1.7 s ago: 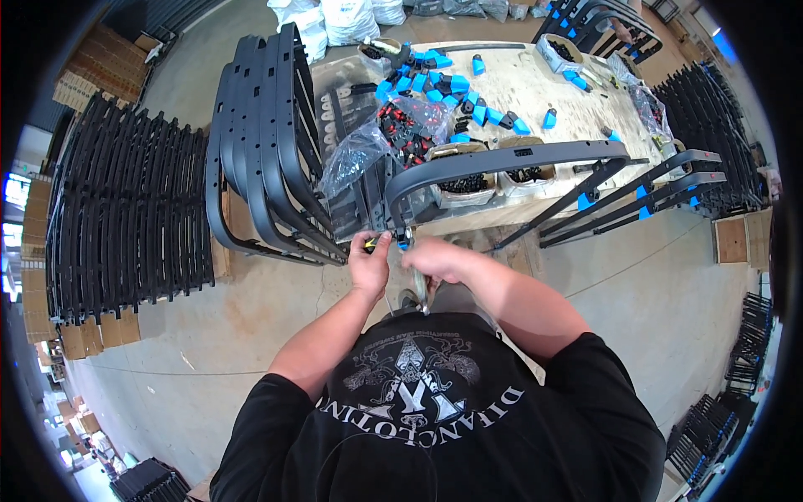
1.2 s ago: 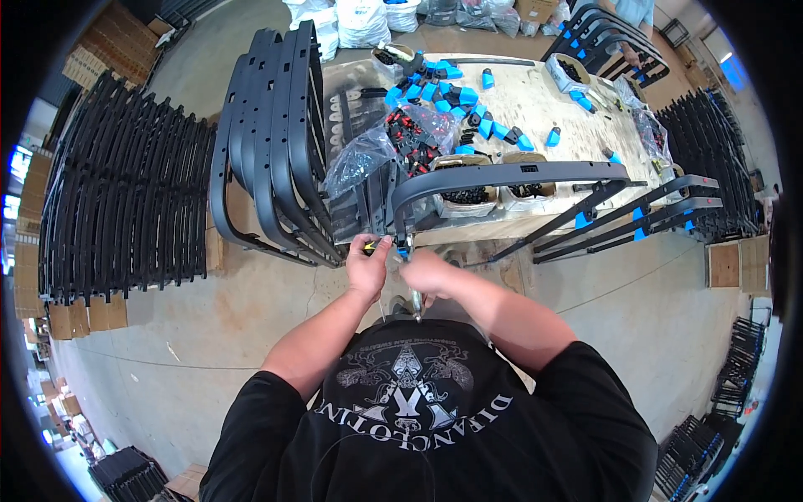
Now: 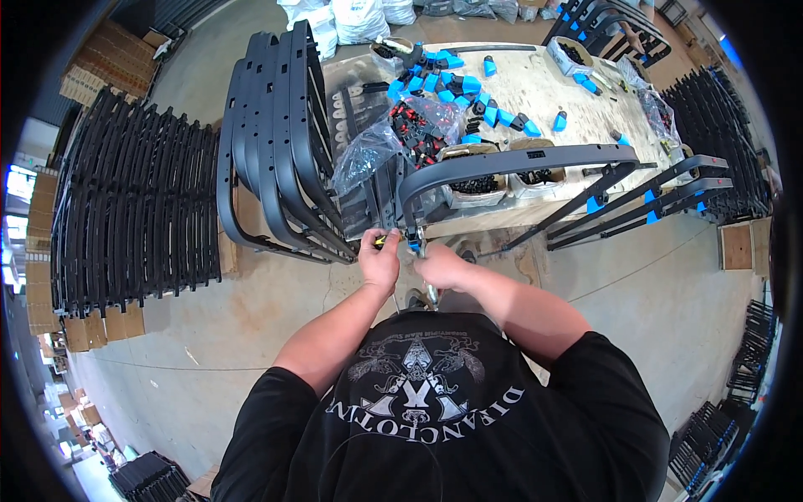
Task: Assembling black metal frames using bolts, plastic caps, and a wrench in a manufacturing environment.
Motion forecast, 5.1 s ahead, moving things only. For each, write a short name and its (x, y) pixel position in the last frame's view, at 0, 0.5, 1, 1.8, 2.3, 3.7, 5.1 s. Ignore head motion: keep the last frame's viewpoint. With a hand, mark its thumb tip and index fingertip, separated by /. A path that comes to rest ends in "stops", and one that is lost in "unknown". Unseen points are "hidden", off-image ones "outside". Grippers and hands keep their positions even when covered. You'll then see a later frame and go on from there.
silver ratchet wrench: (427, 274) (426, 264) (426, 262) (425, 263) (430, 260) (575, 215) (578, 207)
yellow and black T-handle hex key: (381, 241) (382, 243) (380, 240) (374, 242) (378, 238) (606, 224) (596, 199)
left hand: (394, 231)/(388, 236) (393, 231)/(387, 236) (393, 232)/(389, 236) (402, 256)/(377, 244) (407, 257)/(396, 259) (587, 220)/(581, 217) (592, 210)/(589, 221)
right hand: (420, 267)/(428, 267) (421, 265)/(433, 257) (420, 270)/(431, 259) (420, 280)/(429, 269) (424, 268)/(428, 252) (603, 226)/(592, 213) (603, 188)/(594, 199)

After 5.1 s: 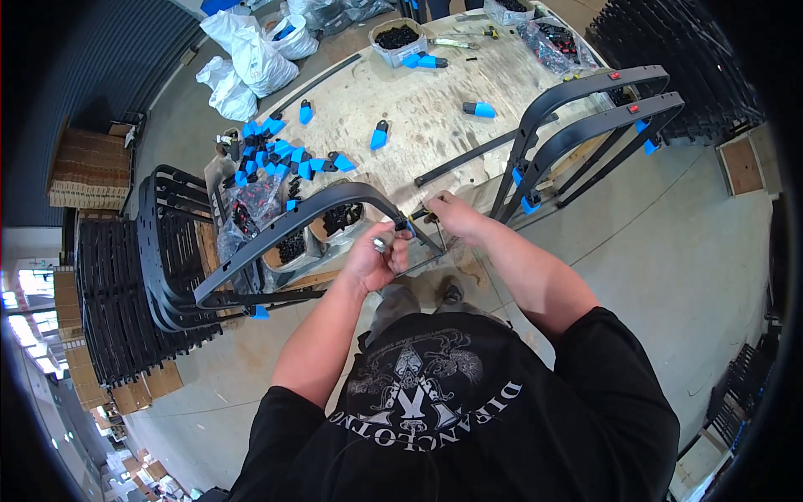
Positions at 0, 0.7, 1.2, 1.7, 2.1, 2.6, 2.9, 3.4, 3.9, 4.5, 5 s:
black metal frame with blue caps: (289, 222) (289, 222) (289, 222) (289, 222) (289, 222) (289, 222) (289, 222) (289, 222) (289, 222) (289, 222) (289, 241)
silver ratchet wrench: (383, 242) (396, 264) (415, 264) (412, 272) (411, 271) (409, 267) (410, 256) (400, 265) (299, 265) (284, 248) (284, 248)
yellow and black T-handle hex key: (427, 213) (433, 209) (433, 206) (434, 208) (433, 208) (431, 205) (438, 209) (429, 209) (435, 201) (308, 250) (287, 230)
left hand: (402, 239)/(411, 248) (402, 243)/(409, 248) (418, 262)/(414, 262) (413, 256)/(411, 259) (411, 254)/(407, 256) (416, 259)/(406, 264) (421, 256)/(403, 251) (408, 259)/(399, 257) (310, 275)/(310, 274) (308, 325)/(311, 318) (274, 311)/(266, 306)
right hand: (426, 199)/(431, 211) (411, 214)/(432, 213) (414, 213)/(436, 209) (413, 215)/(437, 210) (413, 213)/(439, 207) (410, 215)/(433, 206) (425, 239)/(440, 233) (434, 237)/(448, 213) (419, 219)/(440, 196) (291, 256)/(295, 246) (392, 260)/(409, 248)

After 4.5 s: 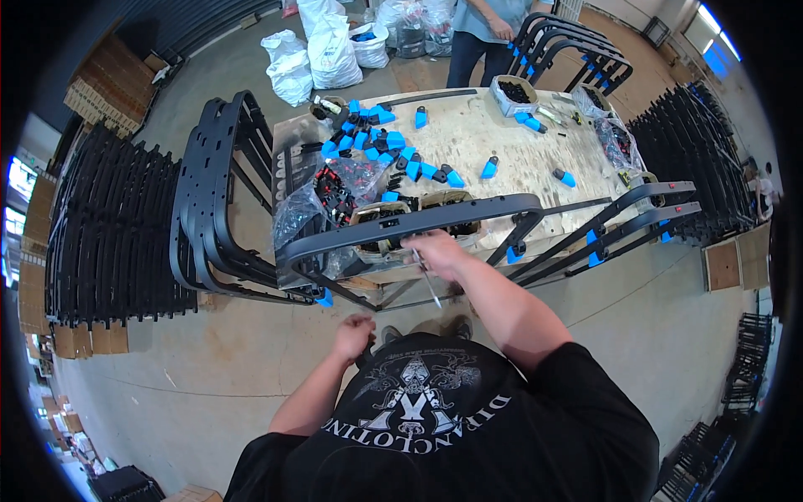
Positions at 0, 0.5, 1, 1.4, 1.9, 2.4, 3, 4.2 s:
black metal frame with blue caps: (408, 223) (417, 226) (426, 235) (423, 235) (417, 241) (416, 244) (416, 237) (421, 222)
yellow and black T-handle hex key: (409, 243) (388, 216) stops
left hand: (371, 322)/(370, 316) (334, 297)/(320, 290) (331, 296)/(326, 301) (336, 299)/(330, 305) (328, 293)/(313, 284) (336, 319)/(317, 300) (339, 297)/(332, 286) (329, 204)/(334, 201)
right hand: (406, 242)/(405, 234) (485, 278)/(502, 271) (510, 266)/(524, 265) (501, 261)/(509, 267) (509, 254)/(518, 250) (503, 272)/(506, 251) (550, 234)/(562, 219) (403, 182)/(410, 176)

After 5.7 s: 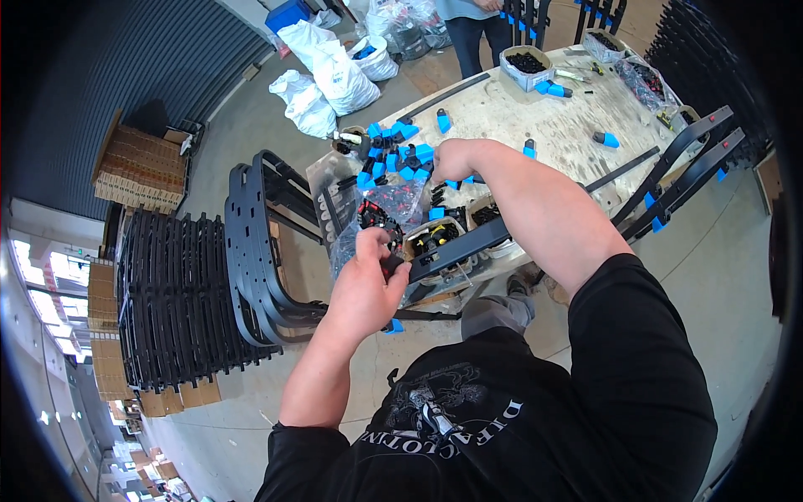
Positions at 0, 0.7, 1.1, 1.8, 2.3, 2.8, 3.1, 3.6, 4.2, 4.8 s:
black metal frame with blue caps: (454, 251) (454, 251) (454, 251) (454, 251) (470, 241) (486, 311) (536, 335) (699, 284) (752, 199) (735, 161)
small red and black plastic clip: (389, 261) (424, 253) (429, 254) (431, 259) (430, 258) (447, 318) (503, 346) (703, 289) (752, 207) (734, 172)
left hand: (404, 267)/(384, 239) (428, 265)/(421, 251) (432, 265)/(430, 244) (434, 279)/(423, 240) (389, 287)/(370, 283) (389, 314)/(378, 310) (430, 341)/(420, 332) (654, 311)/(646, 300) (730, 236)/(722, 228) (711, 194)/(701, 183)
right hand: (438, 187)/(444, 176) (432, 187)/(447, 180) (431, 187)/(446, 180) (435, 191)/(442, 179) (444, 188)/(456, 178) (446, 265)/(456, 253) (562, 256)/(565, 232) (734, 260)/(723, 273) (712, 352)/(709, 355) (664, 386)/(660, 390)

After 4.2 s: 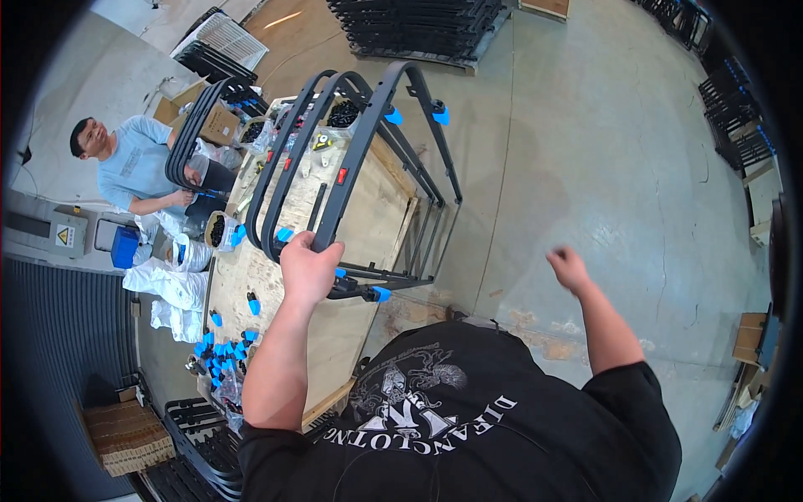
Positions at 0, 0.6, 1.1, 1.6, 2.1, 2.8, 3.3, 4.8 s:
black metal frame with blue caps: (358, 148) (328, 136) (326, 182) stops
small red and black plastic clip: (341, 176) (313, 167) stops
bare black metal frame: hidden hidden hidden (202, 462) (205, 474) outside (297, 493) (257, 380)
left hand: (338, 246)/(329, 249) (308, 229)/(296, 232) (337, 355)/(332, 354) (279, 496)/(284, 497) (222, 497)/(231, 500) (311, 499)/(321, 495) (305, 480)/(314, 476) (231, 459)/(240, 459)
right hand: (548, 256)/(555, 254) (550, 309)/(554, 311) (524, 297)/(527, 302) (454, 284)/(461, 283) (331, 398)/(335, 387) (387, 330)/(396, 328) (304, 468)/(290, 463) (241, 359)/(237, 355)

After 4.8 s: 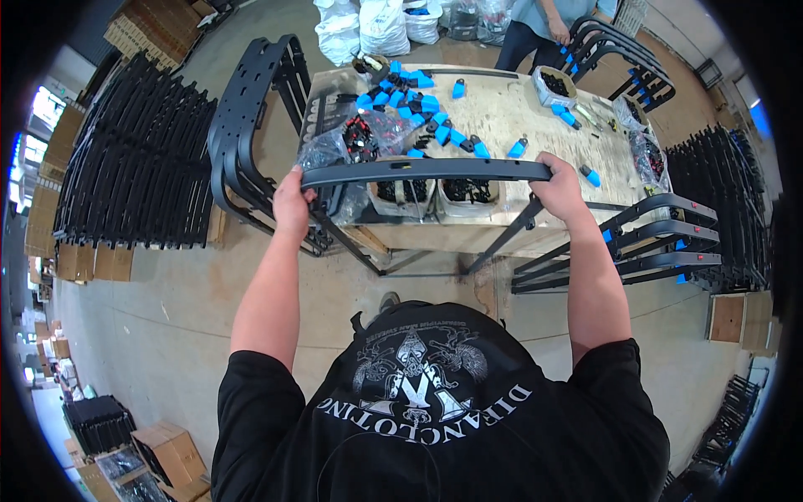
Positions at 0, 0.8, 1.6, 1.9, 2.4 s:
bare black metal frame: (424, 168) (421, 150) hidden hidden hidden
left hand: (294, 168)/(304, 182) (467, 232)/(463, 232) (654, 343)/(652, 337) (653, 369)/(651, 363) (641, 460)/(639, 456)
right hand: (532, 181)/(537, 175) (495, 443)/(492, 446) (517, 478)/(513, 477) (520, 478)/(518, 471) (542, 501)/(542, 497)

